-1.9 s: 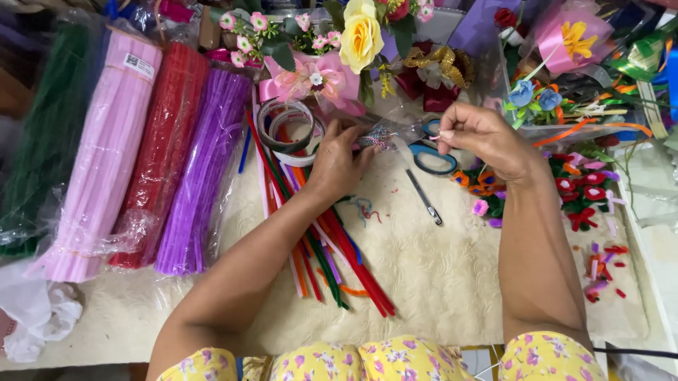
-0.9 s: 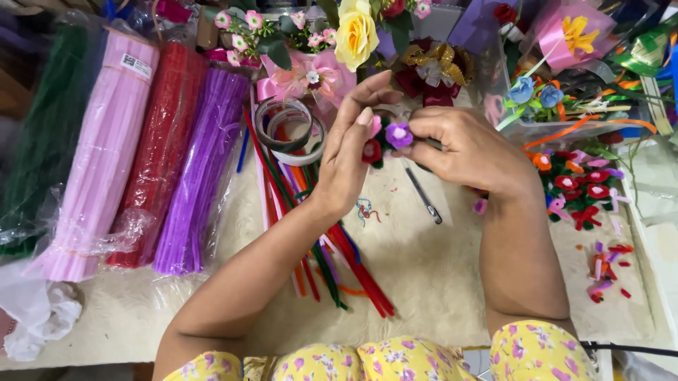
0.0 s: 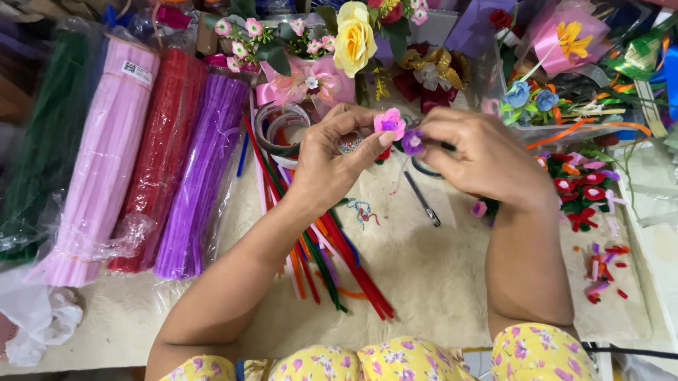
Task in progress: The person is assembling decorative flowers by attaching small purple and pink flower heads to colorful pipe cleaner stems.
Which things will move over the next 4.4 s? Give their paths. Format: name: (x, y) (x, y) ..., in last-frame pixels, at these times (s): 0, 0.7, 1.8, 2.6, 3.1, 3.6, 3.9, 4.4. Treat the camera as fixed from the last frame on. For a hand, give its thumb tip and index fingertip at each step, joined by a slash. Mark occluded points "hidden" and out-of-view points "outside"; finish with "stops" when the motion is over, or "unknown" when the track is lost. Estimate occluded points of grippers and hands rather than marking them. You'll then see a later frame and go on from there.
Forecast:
cluster of pink, purple and red pipe cleaner flowers: (396, 131) (397, 153) (369, 187) (369, 192) (383, 181) (390, 188) (385, 188) (374, 178)
small pink ball chain: hidden hidden (405, 133) (386, 158) (403, 149) (403, 133) (399, 155) (395, 149)
left hand: (393, 135)/(388, 121) (398, 152)/(401, 137) (390, 163)/(389, 167) (389, 164)/(369, 178) (382, 156)/(393, 155) (396, 168)/(408, 151) (394, 165)/(396, 169) (377, 153)/(377, 161)
right hand: (423, 142)/(413, 153) (407, 144)/(412, 149) (440, 122)/(415, 104) (398, 154)/(398, 156) (413, 144)/(414, 151) (407, 132)/(408, 134) (414, 120)/(413, 119) (379, 146)/(362, 127)

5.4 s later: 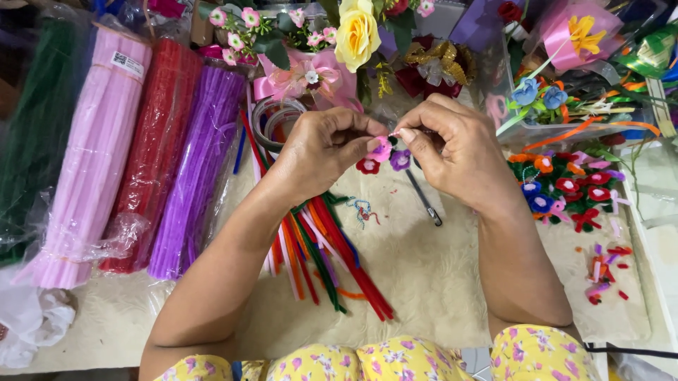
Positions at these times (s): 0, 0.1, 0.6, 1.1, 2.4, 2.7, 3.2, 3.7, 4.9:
cluster of pink, purple and red pipe cleaner flowers: (382, 157) (384, 158) (386, 158) (387, 158) (386, 153) (390, 149) (396, 153) (394, 153) (390, 156)

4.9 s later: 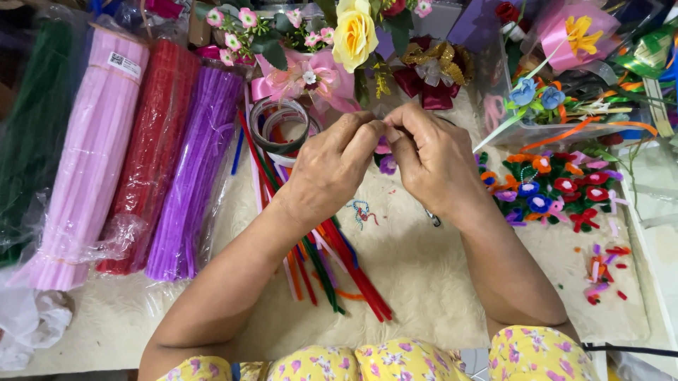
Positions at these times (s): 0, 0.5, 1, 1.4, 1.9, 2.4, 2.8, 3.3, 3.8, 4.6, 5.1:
cluster of pink, purple and red pipe cleaner flowers: (386, 157) (386, 147) (387, 153) (383, 153) (387, 155) (386, 170) (377, 176) (373, 174) (367, 177) (361, 188) (363, 196)
small pink ball chain: hidden hidden hidden hidden hidden hidden hidden (363, 158) (359, 153) (377, 157) (374, 169)
left hand: (375, 132)/(382, 126) (377, 128)/(385, 124) (381, 137)/(389, 130) (378, 131)/(384, 125) (379, 133)/(384, 131) (376, 146)/(381, 150) (363, 167)/(369, 162) (358, 153)/(362, 157) (355, 145)/(360, 148) (367, 157)/(368, 147) (371, 175)/(375, 167)
right hand: (391, 129)/(387, 131) (393, 131)/(382, 127) (395, 133)/(383, 137) (390, 138)/(380, 144) (392, 132)/(384, 137) (393, 151)/(385, 156) (385, 158)/(381, 163) (382, 158)/(377, 159) (379, 164)/(367, 166) (384, 159)/(379, 150) (378, 170)/(378, 155)

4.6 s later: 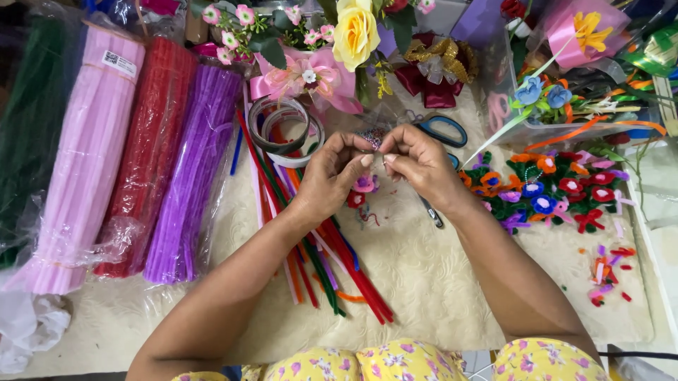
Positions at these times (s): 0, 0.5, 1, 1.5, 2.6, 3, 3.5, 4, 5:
cluster of pink, purple and red pipe cleaner flowers: (362, 188) (364, 196) (369, 173) (378, 155) (375, 174) (384, 169) (382, 167) (376, 174) (377, 173)
small pink ball chain: (379, 157) (376, 169) (381, 129) (390, 119) (385, 139) (402, 130) (400, 127) (402, 134) (404, 136)
left hand: (370, 157)/(370, 147) (373, 175)/(378, 167) (381, 142)/(383, 135) (383, 119)/(393, 109) (381, 141)/(392, 143) (401, 140)/(402, 132) (394, 127)/(393, 128) (379, 124)/(385, 131) (392, 123)/(396, 117)
right hand: (386, 158)/(381, 150) (380, 170)/(380, 155) (411, 116)/(407, 114) (403, 97)/(400, 102) (392, 133)/(396, 139) (408, 116)/(413, 132) (406, 121)/(397, 115) (413, 127)/(407, 132) (421, 126)/(397, 127)

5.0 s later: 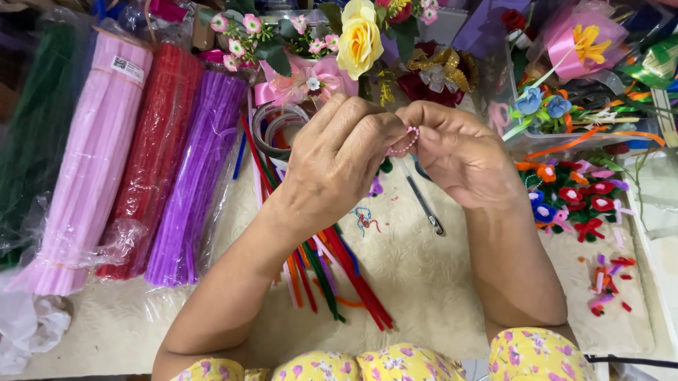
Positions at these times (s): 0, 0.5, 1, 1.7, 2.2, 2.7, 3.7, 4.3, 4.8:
cluster of pink, purple and red pipe cleaner flowers: (379, 178) (383, 176) (389, 159) (377, 155) (381, 155) (384, 157) (383, 165) (391, 183) (398, 158)
small pink ball chain: (407, 142) (408, 141) (405, 129) (397, 127) (396, 124) (400, 124) hidden hidden (406, 122)
left hand: (395, 129)/(399, 123) (392, 123)/(402, 131) (388, 126)/(400, 99) (376, 119)/(393, 108) (381, 120)/(390, 94) (374, 119)/(391, 93) (384, 121)/(396, 101) (398, 129)/(404, 94) (387, 117)/(393, 81)
right hand: (423, 133)/(399, 133) (418, 131)/(410, 141) (420, 126)/(420, 137) (412, 120)/(410, 130) (410, 117)/(412, 128) (418, 123)/(413, 131) (404, 118)/(410, 132) (406, 128)/(409, 141) (415, 118)/(420, 128)

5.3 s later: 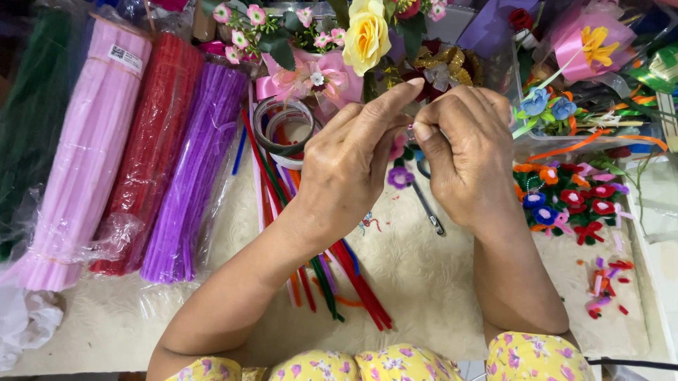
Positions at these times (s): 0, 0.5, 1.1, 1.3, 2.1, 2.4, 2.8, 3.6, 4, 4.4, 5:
cluster of pink, purple and red pipe cleaner flowers: (399, 163) (395, 168) (398, 176) (403, 174) (405, 175) (391, 163) (402, 162) (405, 170) (403, 182) (400, 178) (401, 189)
small pink ball chain: (411, 130) (412, 133) hidden hidden (425, 139) (416, 123) (418, 120) (421, 129) (418, 139) (415, 147) (422, 149)
left hand: (398, 119)/(412, 85) (392, 120)/(422, 90) (400, 120)/(431, 94) (389, 117)/(436, 93) (410, 126)/(425, 95) (404, 121)/(412, 106) (408, 130)/(410, 113) (412, 137)/(409, 142) (409, 144)/(413, 149) (407, 148)/(406, 145) (411, 150)/(410, 143)
right hand: (420, 122)/(424, 136) (421, 122)/(425, 141) (430, 121)/(429, 127) (434, 121)/(435, 134) (432, 123)/(419, 116) (425, 113)/(421, 118) (429, 112)/(423, 123) (430, 122)/(429, 131) (424, 133)/(425, 145) (427, 144)/(425, 151) (434, 141)/(433, 150)

